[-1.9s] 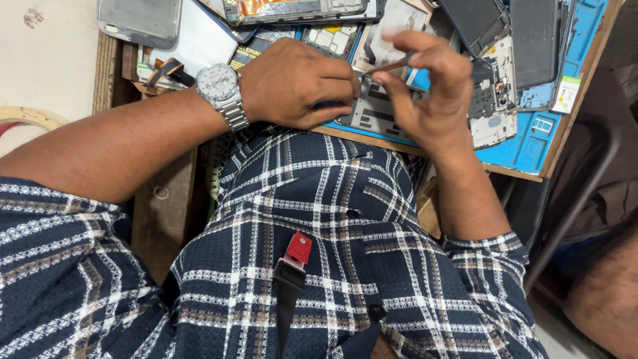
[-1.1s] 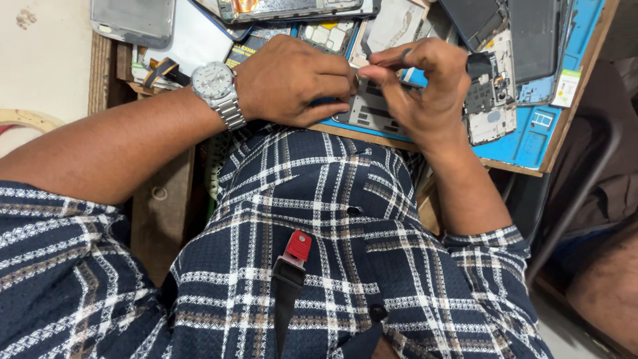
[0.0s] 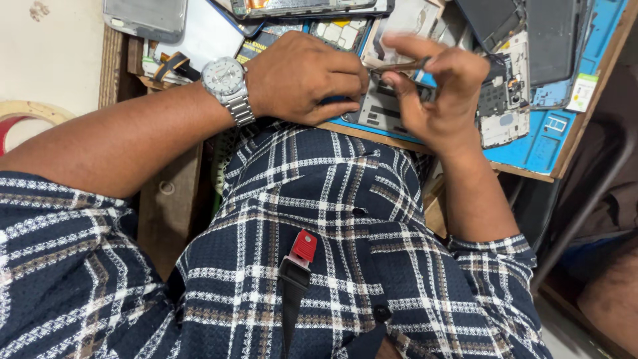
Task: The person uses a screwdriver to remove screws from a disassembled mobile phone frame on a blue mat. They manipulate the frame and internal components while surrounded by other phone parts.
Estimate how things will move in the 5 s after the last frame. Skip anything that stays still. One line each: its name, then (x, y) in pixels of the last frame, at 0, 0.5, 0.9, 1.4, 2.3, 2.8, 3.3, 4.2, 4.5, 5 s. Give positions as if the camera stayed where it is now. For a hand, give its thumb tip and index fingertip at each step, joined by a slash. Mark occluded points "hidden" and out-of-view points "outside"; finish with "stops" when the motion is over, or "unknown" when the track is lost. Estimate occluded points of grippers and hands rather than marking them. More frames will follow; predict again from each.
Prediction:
copper-coloured precision screwdriver: (401, 67) (395, 65) (405, 60) (426, 80) (408, 91) (408, 89) (410, 78) (385, 76) hidden hidden
grey phone frame with black strips: (390, 107) (388, 108) (389, 107) (395, 110) (394, 112) (392, 112) (392, 109) (392, 113) (382, 86) (288, 46)
left hand: (353, 109)/(353, 93) (353, 110)/(352, 92) (355, 111)/(352, 94) (363, 95)/(355, 77) (362, 100)/(354, 81) (363, 99)/(354, 81) (359, 109)/(343, 74) (358, 115)/(336, 86) (299, 122)/(289, 92) (217, 162)/(221, 138)
right hand: (388, 70)/(432, 61) (383, 67)/(421, 62) (392, 67)/(439, 52) (399, 83)/(467, 73) (388, 93)/(448, 89) (386, 93)/(445, 86) (391, 80)/(447, 76) (379, 83)/(405, 73) (297, 105)/(299, 79) (207, 110)/(153, 104)

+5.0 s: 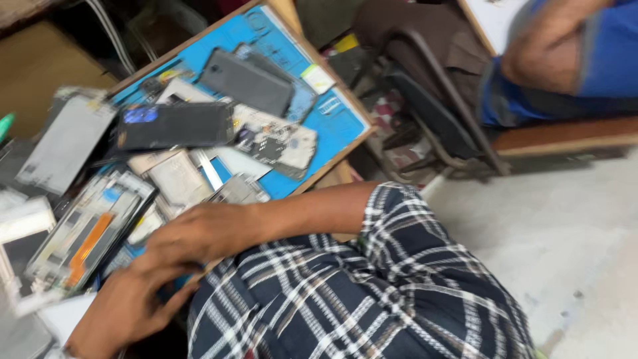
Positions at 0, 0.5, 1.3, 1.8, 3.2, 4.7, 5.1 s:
copper-coloured precision screwdriver: hidden hidden (268, 175) hidden (305, 153) (314, 145) (317, 154)
grey phone frame with black strips: (231, 197) (336, 182) (331, 178) (330, 177) (313, 180) (241, 130) (252, 132)
left hand: (197, 285)/(199, 268) (273, 232)/(269, 223) (284, 215)/(267, 210) (284, 214)/(263, 210) (287, 212)/(267, 191) (269, 160)/(261, 141) (278, 168)/(270, 147)
right hand: (181, 254)/(145, 263) (271, 187)/(272, 178) (275, 185)/(275, 176) (270, 180)/(274, 165) (305, 150)/(330, 135) (315, 151)/(327, 119) (307, 158)/(335, 147)

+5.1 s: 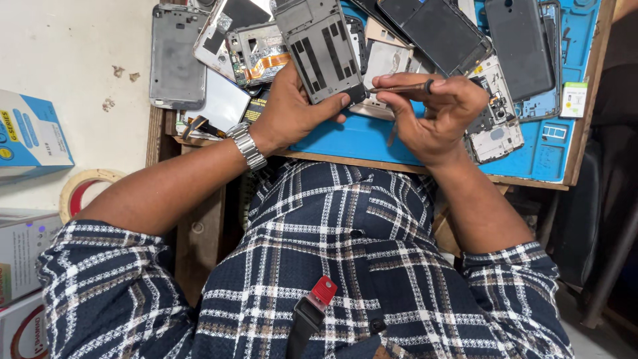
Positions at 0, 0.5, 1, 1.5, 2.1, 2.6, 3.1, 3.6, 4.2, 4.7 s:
copper-coloured precision screwdriver: (402, 89) (382, 99) (388, 107) (381, 111) (410, 88) (381, 103) (415, 93) (383, 107) (390, 99) (398, 96)
grey phone frame with black strips: (321, 50) (322, 48) (329, 48) (337, 55) (332, 51) (336, 55) (364, 119) (363, 129) stops
left hand: (344, 100)/(338, 73) (345, 103)/(339, 76) (347, 105)/(341, 78) (348, 112)/(340, 74) (349, 108)/(338, 71) (352, 112)/(339, 64) (343, 111)/(342, 60) (352, 124)/(359, 116) (352, 124)/(354, 118) (349, 114)/(352, 111)
right hand: (385, 94)/(433, 83) (372, 103)/(404, 97) (370, 107)/(412, 112) (365, 112)/(400, 108) (396, 95)/(403, 87) (368, 110)/(365, 103) (387, 102)/(391, 100) (367, 116)/(367, 115) (376, 108)/(376, 103) (383, 102)/(386, 95)

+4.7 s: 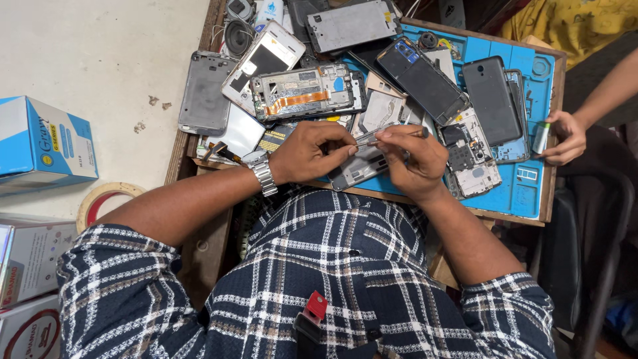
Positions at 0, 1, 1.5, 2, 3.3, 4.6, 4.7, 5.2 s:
copper-coloured precision screwdriver: (393, 138) (383, 143) (382, 139) (379, 140) (382, 131) (382, 138) stops
left hand: (351, 151)/(353, 149) (355, 160)/(354, 157) (354, 161)/(353, 156) (353, 150)/(352, 150) (355, 168)/(363, 154) (354, 173)/(361, 162) stops
right hand: (380, 141)/(383, 136) (376, 148)/(397, 126) (375, 147)/(393, 118) (380, 144)/(392, 131) (378, 141)/(407, 102) (373, 155)/(406, 118) stops

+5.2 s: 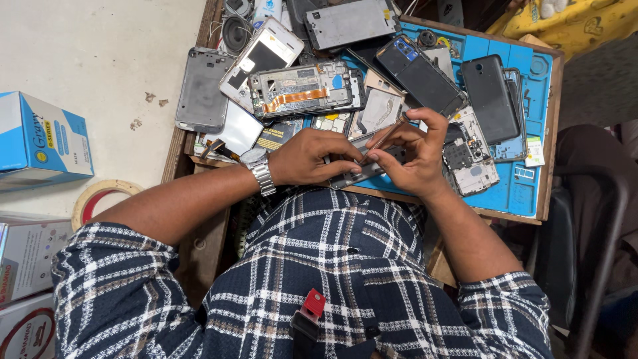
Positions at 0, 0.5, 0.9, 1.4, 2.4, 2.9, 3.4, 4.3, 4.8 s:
copper-coloured precision screwdriver: (385, 137) (383, 135) (380, 137) (379, 133) (376, 133) (376, 133) (376, 133) (389, 122) (396, 125)
grey phone frame with black strips: (365, 162) (366, 161) (364, 162) (365, 162) (364, 162) (364, 162) (364, 161) (371, 158) (371, 145)
left hand: (354, 172)/(359, 162) (355, 175)/(360, 166) (356, 176)/(357, 168) (355, 173)/(353, 165) (358, 172)/(349, 163) (358, 173)/(350, 164) (358, 174)/(350, 163) (353, 195)/(353, 158) (348, 164)/(358, 129)
right hand: (372, 152)/(407, 114) (371, 157)/(402, 112) (369, 162)/(397, 111) (366, 161)/(398, 105) (364, 161)/(393, 108) (363, 162)/(391, 110) (363, 163)/(390, 111) (377, 140)/(402, 103) (383, 137)/(422, 105)

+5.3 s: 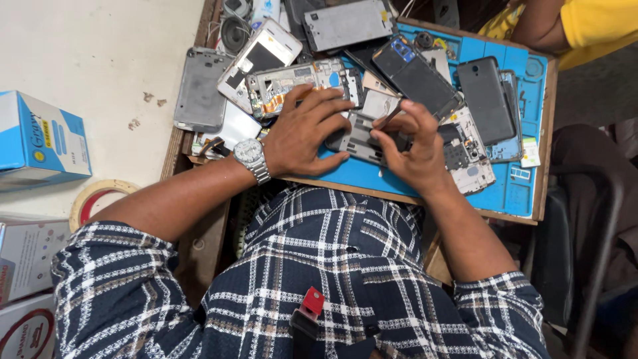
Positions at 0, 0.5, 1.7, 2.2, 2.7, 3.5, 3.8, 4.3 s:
copper-coloured precision screwdriver: (388, 120) (372, 127) (367, 129) (376, 124) (371, 126) (378, 121) (374, 124) (364, 99)
grey phone frame with black strips: (366, 140) (365, 134) (366, 134) (367, 134) (367, 134) (367, 134) (367, 135) (360, 121)
left hand: (347, 158)/(344, 127) (347, 159)/(342, 124) (347, 158)/(342, 123) (348, 159)/(343, 123) (348, 158)/(343, 124) (348, 159)/(342, 124) (348, 160)/(342, 125) (345, 145)/(340, 110)
right hand: (374, 132)/(406, 102) (364, 138)/(381, 114) (361, 140)/(377, 117) (367, 135)/(386, 110) (364, 139)/(382, 114) (369, 133)/(389, 106) (367, 134)/(386, 107) (362, 122)/(372, 88)

